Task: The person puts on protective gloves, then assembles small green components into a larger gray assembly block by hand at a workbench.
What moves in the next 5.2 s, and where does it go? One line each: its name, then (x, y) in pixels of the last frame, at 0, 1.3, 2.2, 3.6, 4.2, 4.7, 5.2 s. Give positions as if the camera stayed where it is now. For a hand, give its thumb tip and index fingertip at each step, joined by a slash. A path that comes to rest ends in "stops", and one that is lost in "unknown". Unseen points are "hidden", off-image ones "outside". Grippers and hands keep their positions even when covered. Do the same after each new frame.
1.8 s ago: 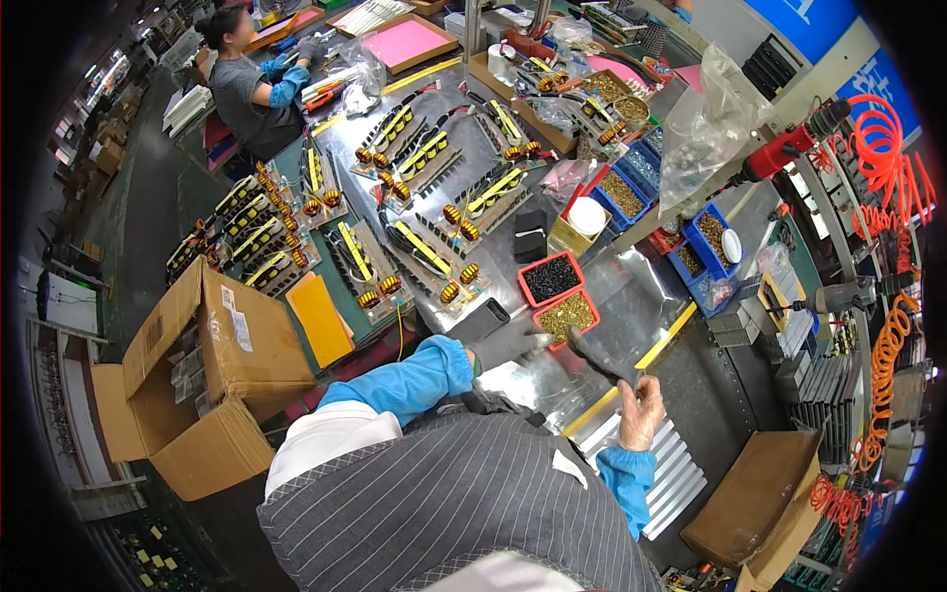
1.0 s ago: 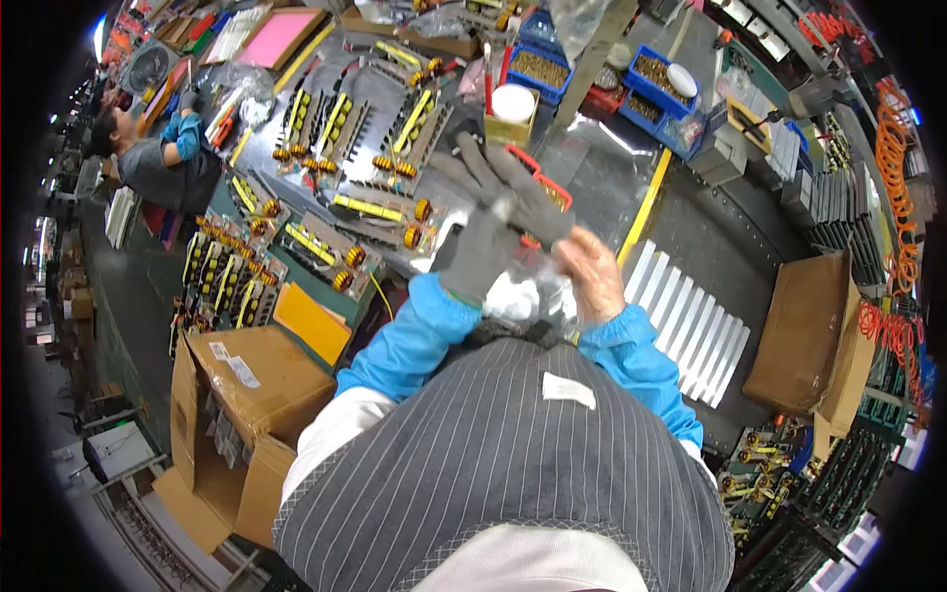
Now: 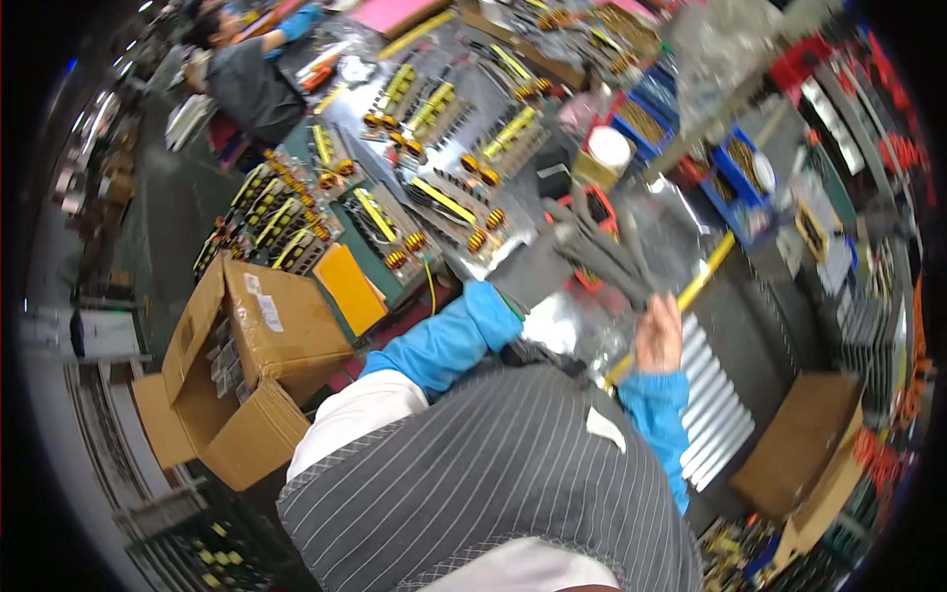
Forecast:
gray work glove: (602, 252) (635, 300) (604, 325) (610, 309) (601, 312) (591, 329) (599, 325)
left hand: (582, 250)/(596, 237) (582, 262)/(580, 238) (609, 310)/(613, 303) (613, 324)/(613, 288) (605, 314)/(605, 298) (591, 311)/(595, 297) (605, 322)/(612, 315)
right hand: (658, 305)/(663, 288) (662, 314)/(666, 305) (630, 320)/(631, 311) (605, 336)/(608, 303) (601, 334)/(601, 319) (605, 330)/(609, 325) (586, 351)/(587, 349)

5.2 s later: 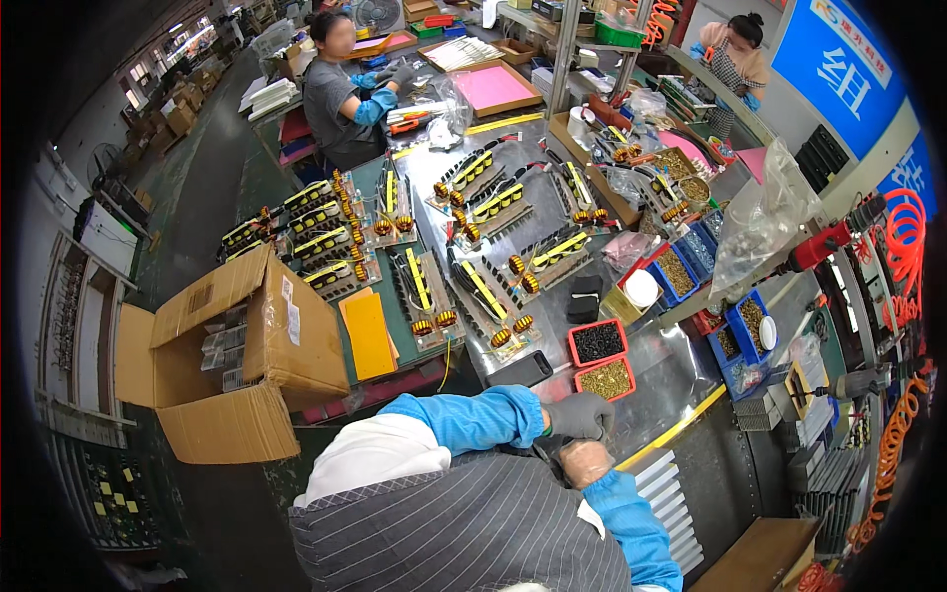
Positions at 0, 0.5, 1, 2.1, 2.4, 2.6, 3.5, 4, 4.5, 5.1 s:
gray work glove: (589, 440) (603, 440) (641, 406) (637, 411) (635, 410) (633, 417) (627, 414) (630, 415) (630, 420) (635, 430)
left hand: (597, 437)/(604, 433) (608, 437)/(615, 434) (620, 426)/(629, 418) (619, 448)/(618, 439) (622, 445)/(616, 444) (625, 450)/(615, 452) (627, 462)/(611, 453) (634, 458)/(615, 455) (640, 467)/(629, 466) (637, 476)/(626, 474)
right hand: (570, 459)/(571, 458) (572, 452)/(567, 437) (621, 400)/(636, 377) (656, 390)/(651, 375) (651, 392)/(648, 373) (649, 394)/(639, 375) (641, 391)/(628, 378) (649, 389)/(636, 376) (644, 392)/(639, 379) (648, 397)/(649, 380)

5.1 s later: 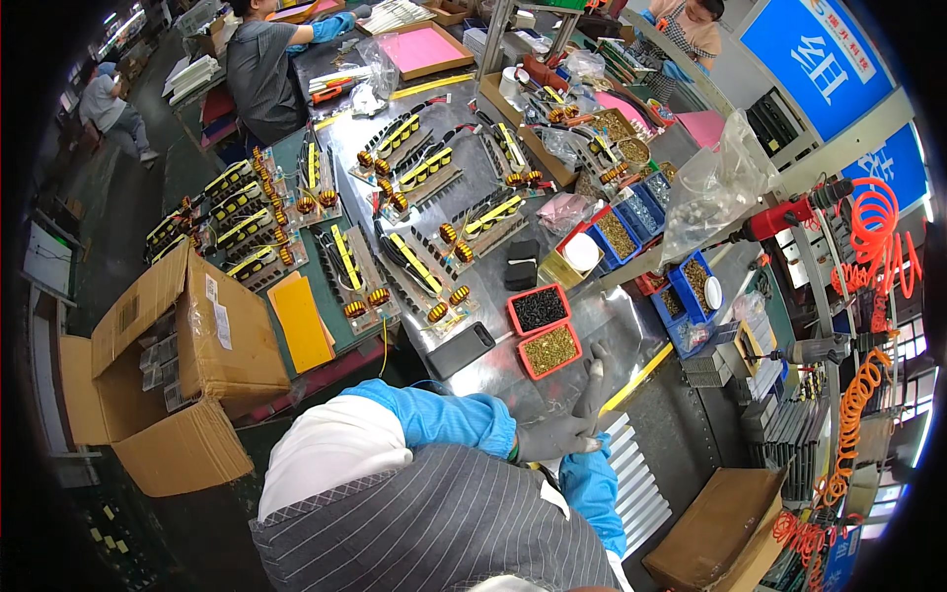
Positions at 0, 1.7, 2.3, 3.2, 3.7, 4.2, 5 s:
left hand: (597, 447)/(585, 444) (599, 426)/(588, 431) (593, 439)/(581, 443) (586, 309)/(602, 320) (579, 300)/(596, 314) (556, 283)/(573, 291) (560, 382)/(562, 392)
right hand: (599, 365)/(598, 346) (628, 369)/(620, 358) (636, 368)/(618, 352) (546, 390)/(535, 393) (523, 396)/(523, 397) (526, 392)/(524, 387) (598, 435)/(618, 424)

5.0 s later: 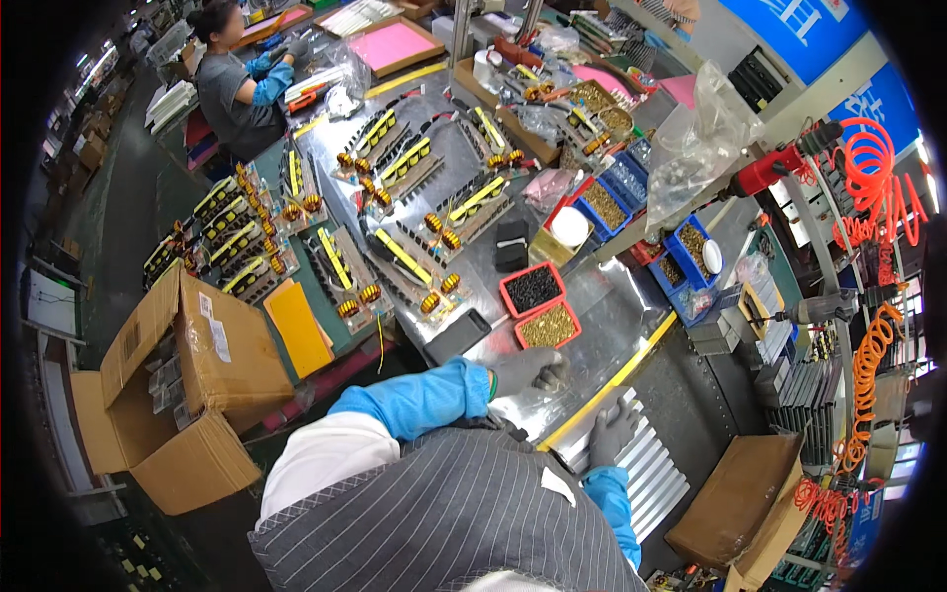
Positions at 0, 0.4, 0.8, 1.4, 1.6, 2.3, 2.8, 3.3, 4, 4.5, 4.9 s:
left hand: (560, 360)/(563, 370) (514, 345)/(518, 333) (504, 361)/(513, 333) (502, 384)/(514, 370) (495, 390)/(515, 374) (495, 389)/(515, 373) (489, 394)/(510, 380) stops

